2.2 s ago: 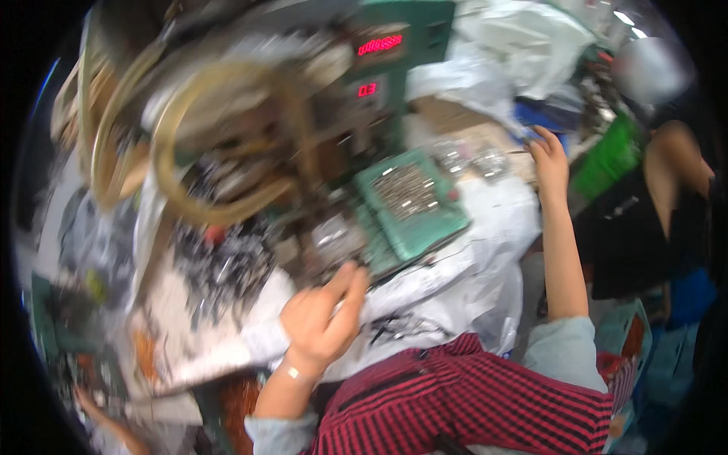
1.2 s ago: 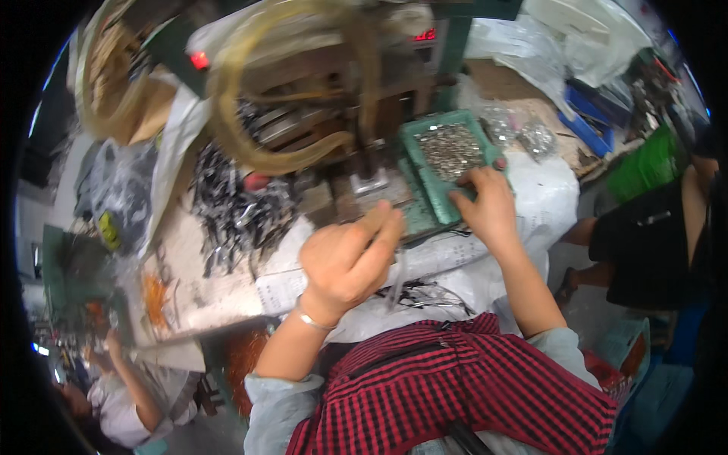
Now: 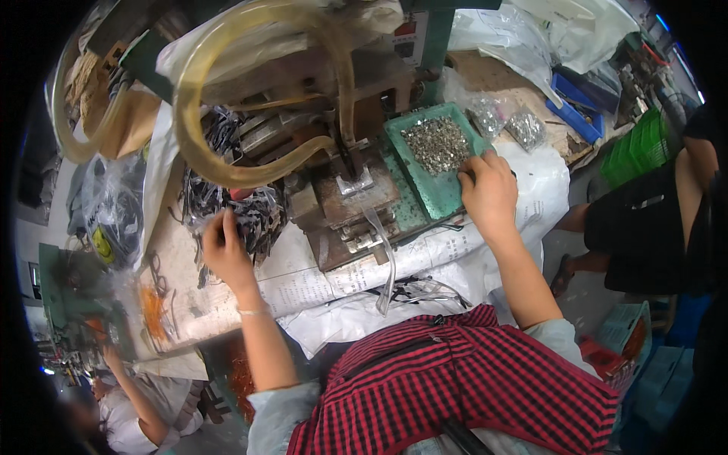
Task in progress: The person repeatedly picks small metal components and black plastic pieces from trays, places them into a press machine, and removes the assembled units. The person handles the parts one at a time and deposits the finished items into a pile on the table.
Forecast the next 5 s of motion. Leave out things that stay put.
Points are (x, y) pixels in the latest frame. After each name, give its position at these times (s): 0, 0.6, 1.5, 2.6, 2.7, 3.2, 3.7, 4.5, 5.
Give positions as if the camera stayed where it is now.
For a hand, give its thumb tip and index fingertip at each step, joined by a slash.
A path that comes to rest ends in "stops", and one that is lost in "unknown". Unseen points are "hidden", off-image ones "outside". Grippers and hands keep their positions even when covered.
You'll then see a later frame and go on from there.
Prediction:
translucent gray eyeglass temple: (216, 221) (212, 244) hidden (387, 242) (387, 242) (387, 242) (387, 242) hidden hidden
translucent gray eyeglass temple: hidden hidden hidden hidden hidden hidden (231, 229) (387, 253) (387, 244)
left hand: (224, 216)/(227, 215) (207, 241)/(212, 226) (352, 238)/(352, 235) (249, 296)/(238, 282) (179, 283)/(173, 273) (220, 236)/(219, 229) (231, 221)/(237, 220) (386, 227)/(388, 223) (382, 259)/(383, 245)
right hand: (465, 179)/(467, 170) (375, 164)/(376, 147) (400, 178)/(395, 141) (465, 169)/(465, 160) (461, 160)/(460, 149) (491, 173)/(488, 163) (365, 164)/(377, 124) (465, 159)/(458, 144) (454, 177)/(459, 172)

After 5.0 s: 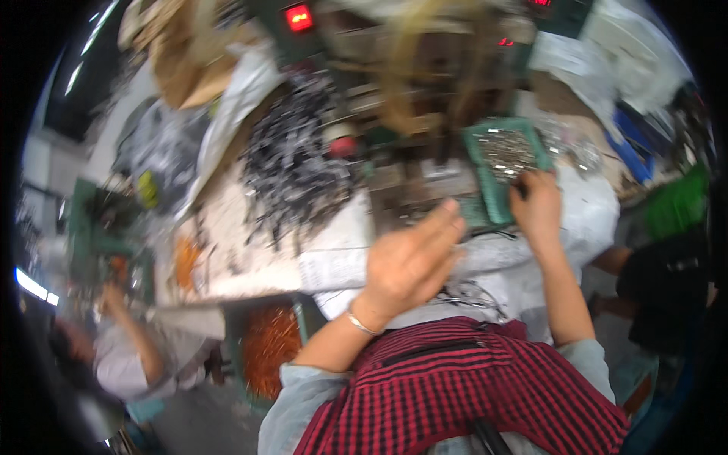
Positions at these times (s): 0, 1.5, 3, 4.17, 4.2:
black eyeglass temple: hidden (281, 195) (464, 228) hidden hidden
black eyeglass temple: hidden hidden hidden (299, 146) (297, 164)
left hand: (447, 249)/(454, 233) (325, 163)/(322, 155) (258, 217)/(255, 202) (335, 133)/(324, 128) (351, 149)/(338, 143)
right hand: (517, 190)/(522, 186) (448, 163)/(466, 125) (524, 171)/(522, 155) (446, 179)/(468, 125) (448, 186)/(468, 128)

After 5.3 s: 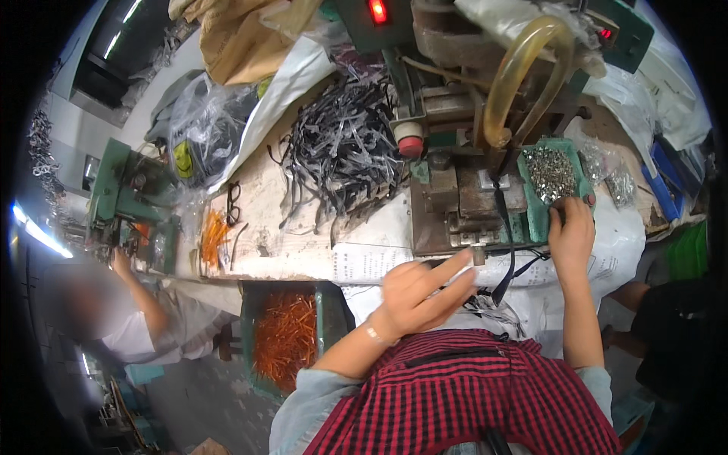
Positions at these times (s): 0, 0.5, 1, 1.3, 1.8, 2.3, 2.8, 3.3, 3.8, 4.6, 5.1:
black eyeglass temple: hidden hidden (339, 207) (358, 194) (409, 165) (450, 192) (479, 213) (500, 229) (499, 234) (503, 238) (503, 238)
left hand: (454, 279)/(461, 264) (315, 172)/(301, 172) (323, 201)/(327, 191) (345, 181)/(344, 175) (389, 152)/(397, 146) (240, 227)/(234, 232) (299, 201)/(300, 192) (494, 202)/(515, 229) (483, 205)/(500, 234) (281, 189)/(268, 192) (279, 171)/(279, 165)
right hand: (555, 210)/(560, 203) (551, 207)/(556, 204) (565, 208)/(567, 199) (528, 171)/(525, 157) (488, 194)/(509, 137) (586, 214)/(588, 192) (577, 224)/(577, 208) (546, 209)/(541, 198) (571, 183)/(573, 169) (553, 187)/(553, 178) (562, 222)/(562, 211)

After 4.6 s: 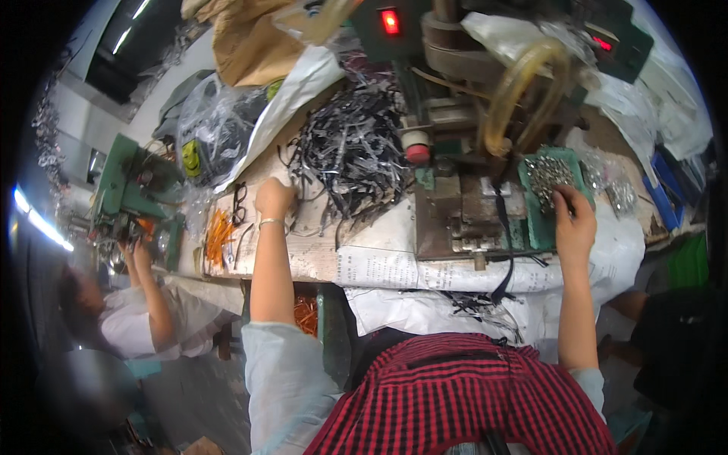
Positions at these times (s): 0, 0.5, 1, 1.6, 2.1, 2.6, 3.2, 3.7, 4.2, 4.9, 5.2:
black eyeglass temple: hidden (293, 170) (339, 181) (506, 250) (502, 259) (508, 245) (508, 245) hidden hidden hidden hidden
black eyeglass temple: hidden hidden hidden hidden hidden hidden (332, 157) (402, 264) (502, 248) (509, 249) (509, 249)
left hand: (292, 187)/(280, 189) (293, 168)/(293, 162) (339, 173)/(348, 173) (505, 231)/(505, 235) (496, 239)/(505, 235) (307, 192)/(309, 183) (345, 161)/(347, 156) (429, 236)/(420, 225) (502, 244)/(509, 237) (454, 279)/(463, 268) (293, 180)/(285, 176)
right hand: (559, 200)/(560, 190) (566, 234)/(566, 223) (501, 181)/(520, 151) (564, 214)/(565, 196) (553, 222)/(556, 217) (557, 200)/(556, 193) (539, 196)/(536, 184) (498, 198)/(519, 155) (594, 187)/(611, 164) (562, 222)/(566, 220) (569, 202)/(568, 189)

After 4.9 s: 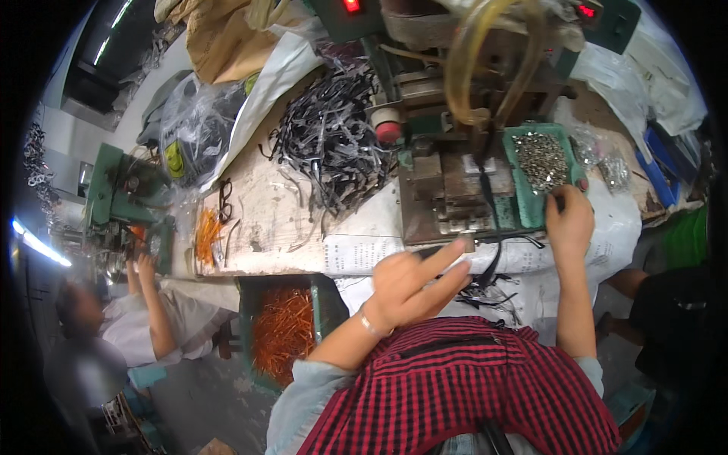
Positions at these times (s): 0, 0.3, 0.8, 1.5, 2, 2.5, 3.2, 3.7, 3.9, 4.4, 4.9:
black eyeglass temple: hidden hidden (309, 176) (365, 219) (501, 228) (498, 226) (498, 226) (498, 226) (498, 226) hidden hidden
translucent gray eyeglass temple: hidden hidden hidden hidden hidden hidden hidden (342, 164) (369, 172) (496, 234) (496, 231)
left hand: (442, 263)/(450, 251) (270, 173)/(261, 171) (307, 163)/(307, 167) (384, 202)/(375, 192) (492, 218)/(497, 215) (440, 259)/(450, 243) (331, 177)/(332, 171) (346, 169)/(350, 164) (362, 182)/(366, 167) (473, 217)/(495, 214) (458, 263)/(471, 247)
right hand: (552, 197)/(556, 195) (558, 177)/(556, 163) (568, 215)/(567, 207) (478, 163)/(499, 123) (571, 167)/(582, 146) (542, 195)/(545, 193) (582, 217)/(582, 208) (484, 158)/(500, 131) (482, 160)/(499, 124) (569, 168)/(581, 145) (543, 192)/(550, 191)

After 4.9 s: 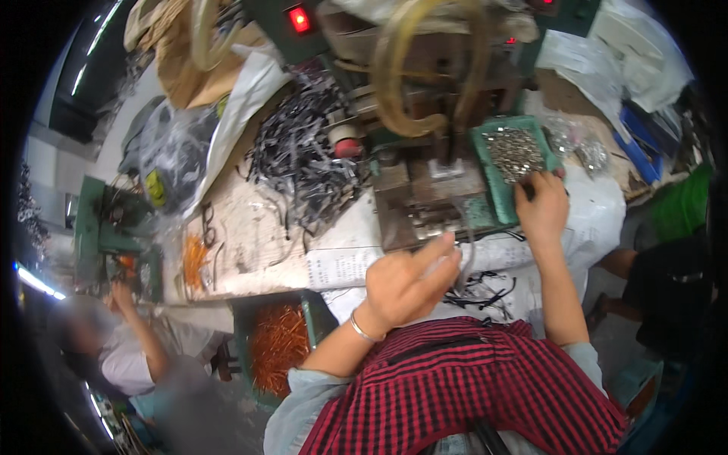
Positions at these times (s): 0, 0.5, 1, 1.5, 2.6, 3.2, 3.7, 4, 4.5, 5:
black eyeglass temple: hidden hidden (317, 170) (288, 212) (468, 231) (468, 231) (468, 231) (468, 231) hidden hidden
black eyeglass temple: hidden hidden hidden hidden hidden hidden (314, 184) (273, 206) (459, 234) (460, 234)
left hand: (436, 266)/(446, 250) (299, 184)/(300, 177) (301, 163)/(309, 156) (301, 197)/(292, 186) (431, 257)/(443, 243) (289, 211)/(283, 211) (306, 178)/(311, 169) (300, 188)/(301, 179) (468, 220)/(469, 216) (454, 252)/(454, 235)
right hand: (520, 186)/(526, 184) (529, 180)/(529, 172) (497, 166)/(492, 153) (446, 169)/(462, 123) (525, 188)/(527, 181) (548, 194)/(547, 186) (462, 152)/(464, 139) (447, 160)/(462, 127) (536, 150)/(549, 121) (515, 190)/(518, 186)

